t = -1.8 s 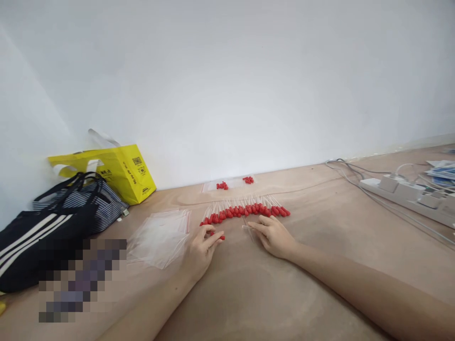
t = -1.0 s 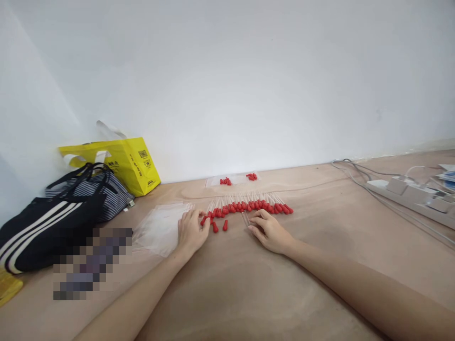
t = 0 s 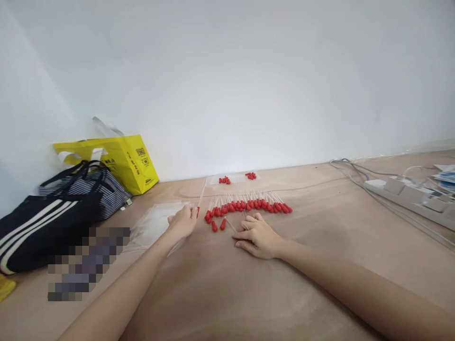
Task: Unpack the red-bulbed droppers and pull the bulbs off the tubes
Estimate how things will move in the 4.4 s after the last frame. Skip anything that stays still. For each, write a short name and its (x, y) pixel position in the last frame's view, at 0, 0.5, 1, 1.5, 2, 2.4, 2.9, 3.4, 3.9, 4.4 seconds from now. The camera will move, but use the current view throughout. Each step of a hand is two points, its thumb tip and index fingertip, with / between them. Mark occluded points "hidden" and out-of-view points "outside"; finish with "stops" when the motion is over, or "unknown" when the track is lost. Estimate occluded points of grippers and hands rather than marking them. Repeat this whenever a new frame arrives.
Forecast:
red rubber dropper bulb: (198, 211) (217, 229) (221, 233) (239, 230) (241, 235) (240, 240) (204, 230) (217, 221) stops
clear glass dropper tube: (203, 193) (229, 214) (239, 227) (251, 229) (252, 234) (251, 238) (257, 218) (248, 220) stops
left hand: (195, 207)/(195, 215) (217, 229)/(217, 234) (220, 234)/(221, 235) (240, 232)/(244, 227) (235, 236)/(244, 237) (234, 238)/(246, 238) (210, 228)/(211, 224) (220, 223)/(215, 227) (210, 215)/(208, 213) (213, 213)/(213, 214)
right hand: (237, 245)/(233, 241) (245, 227)/(243, 226) (259, 224)/(257, 220) (249, 232)/(244, 231) (253, 233)/(249, 238) (257, 235)/(250, 242) (264, 224)/(255, 223) (250, 221)/(245, 223) (260, 233)/(254, 232) (262, 236)/(256, 236)

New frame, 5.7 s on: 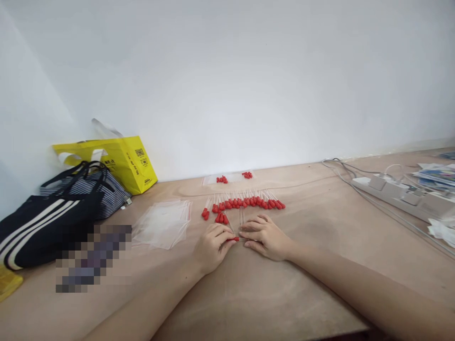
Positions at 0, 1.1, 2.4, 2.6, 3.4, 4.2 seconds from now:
clear glass dropper tube: (246, 239) (247, 242) (243, 218) (243, 219) hidden hidden
red rubber dropper bulb: hidden hidden hidden (207, 218) (214, 217) (236, 236)
clear glass dropper tube: hidden hidden hidden (211, 206) (226, 208) (247, 236)
left hand: (235, 240)/(237, 241) (235, 245)/(240, 244) (212, 213)/(208, 215) (203, 208)/(198, 208) (215, 218)/(213, 222) (235, 238)/(239, 233)
right hand: (247, 245)/(238, 238) (249, 242)/(241, 244) (245, 217)/(243, 219) (244, 218)/(242, 220) (257, 224)/(251, 215) (246, 237)/(239, 233)

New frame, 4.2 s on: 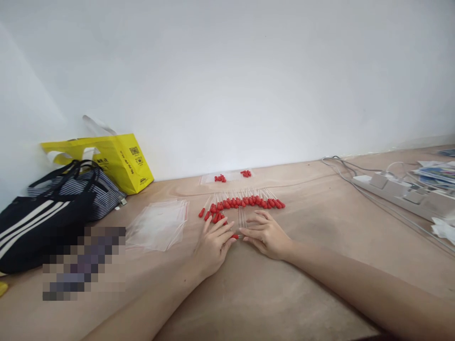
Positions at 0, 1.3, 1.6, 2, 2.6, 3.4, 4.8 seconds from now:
red rubber dropper bulb: (235, 237) (214, 228) (194, 219) (202, 221) hidden hidden hidden
clear glass dropper tube: (246, 237) (255, 218) (254, 210) (245, 218) (247, 217) hidden hidden
red rubber dropper bulb: (202, 213) (202, 213) (202, 213) (202, 213) (198, 209) (234, 235) (237, 240)
clear glass dropper tube: (208, 202) (208, 202) (208, 202) (208, 202) (210, 199) (245, 234) (246, 238)
left hand: (233, 239)/(237, 234) (216, 229)/(217, 229) (203, 219)/(196, 220) (201, 209)/(198, 212) (201, 212)/(200, 213) (234, 237)/(238, 229) (231, 243)/(238, 243)
right hand: (245, 238)/(237, 234) (261, 222)/(253, 219) (260, 217)/(250, 212) (248, 214)/(245, 213) (257, 217)/(252, 214) (247, 236)/(239, 232) (250, 237)/(246, 240)

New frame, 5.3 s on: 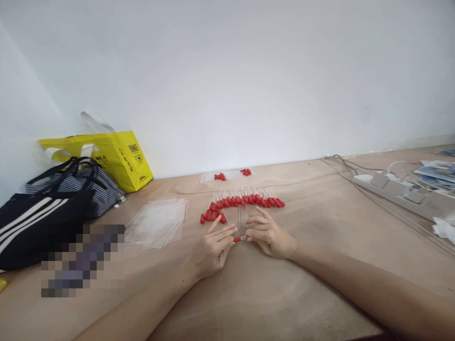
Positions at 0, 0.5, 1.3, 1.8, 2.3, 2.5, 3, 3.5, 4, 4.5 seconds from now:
red rubber dropper bulb: (237, 240) (237, 242) (221, 223) (201, 220) hidden hidden hidden hidden hidden hidden
clear glass dropper tube: (247, 238) (247, 240) (254, 214) (250, 214) hidden hidden hidden hidden hidden hidden
red rubber dropper bulb: hidden hidden hidden hidden hidden hidden (203, 211) (215, 226) (231, 229) (233, 232)
clear glass dropper tube: hidden hidden hidden hidden hidden hidden (209, 200) (230, 215) (243, 228) (244, 232)
left hand: (232, 243)/(238, 243) (231, 246)/(239, 248) (219, 228)/(223, 222) (203, 210)/(197, 213) (208, 209)/(204, 217) (207, 211)/(206, 219) (206, 205)/(202, 217) (214, 226)/(214, 231) (232, 230)/(231, 230) (232, 233)/(235, 231)
right hand: (251, 238)/(247, 242) (254, 240)/(247, 244) (262, 220)/(253, 217) (257, 216)/(247, 217) (241, 223)/(238, 216) (230, 231)/(234, 226) (232, 219)/(236, 220) (257, 224)/(257, 218) (244, 230)/(240, 227) (244, 233)/(241, 231)

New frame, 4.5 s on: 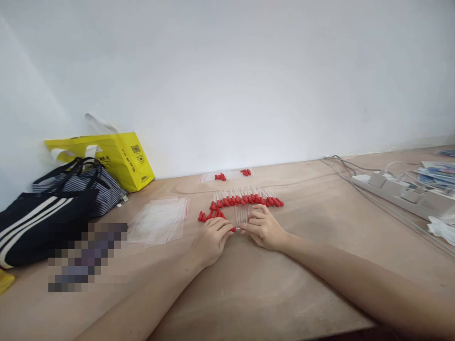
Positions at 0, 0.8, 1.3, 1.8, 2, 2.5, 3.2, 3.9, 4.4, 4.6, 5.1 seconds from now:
red rubber dropper bulb: (232, 230) (198, 217) hidden hidden hidden hidden hidden hidden hidden hidden hidden
clear glass dropper tube: (243, 230) (255, 211) (248, 216) hidden hidden hidden hidden hidden hidden hidden hidden
red rubber dropper bulb: hidden hidden hidden (211, 205) (205, 203) (233, 229) (238, 230) (236, 231) (196, 214) (200, 215) hidden
clear glass dropper tube: hidden hidden hidden hidden (212, 194) (245, 223) (248, 229) (246, 230) (259, 208) (256, 213) (251, 216)
left hand: (231, 232)/(235, 229) (204, 215)/(202, 211) (210, 206)/(206, 213) (217, 205)/(213, 211) (209, 202)/(206, 210) (231, 230)/(229, 232) (236, 230)/(238, 231) (229, 231)/(234, 237) (198, 216)/(201, 211) (198, 217)/(195, 212) (200, 211)/(198, 211)
right hand: (243, 231)/(240, 229) (261, 215)/(253, 211) (252, 213)/(247, 214) (251, 215)/(248, 213) (252, 215)/(248, 212) (246, 229)/(240, 220) (251, 226)/(244, 229) (251, 226)/(245, 230) (264, 214)/(254, 210) (262, 213)/(253, 212) (254, 213)/(250, 215)

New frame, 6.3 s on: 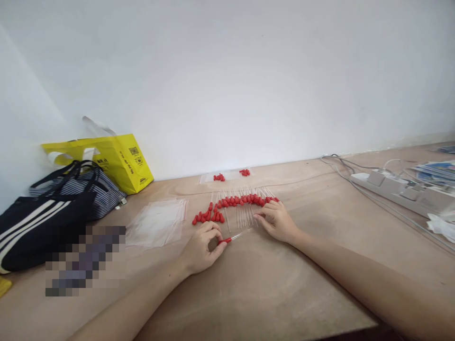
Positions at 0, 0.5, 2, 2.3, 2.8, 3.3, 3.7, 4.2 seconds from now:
red rubber dropper bulb: (225, 241) (231, 237) (197, 219) hidden hidden hidden hidden hidden
clear glass dropper tube: (242, 233) (245, 234) (251, 216) hidden hidden hidden hidden hidden
glass dropper with red bulb: hidden hidden hidden (215, 204) (213, 201) (234, 224) (238, 227) (238, 232)
left hand: (224, 242)/(222, 245) (236, 237)/(235, 238) (204, 210)/(199, 211) (214, 205)/(208, 212) (210, 207)/(209, 207) (224, 229)/(223, 232) (235, 231)/(237, 226) (230, 233)/(235, 236)
right hand: (256, 216)/(257, 219) (242, 238)/(238, 235) (253, 212)/(250, 216) (250, 214)/(249, 216) (251, 215)/(248, 208) (250, 221)/(250, 200) (244, 227)/(240, 228) (244, 232)/(243, 235)

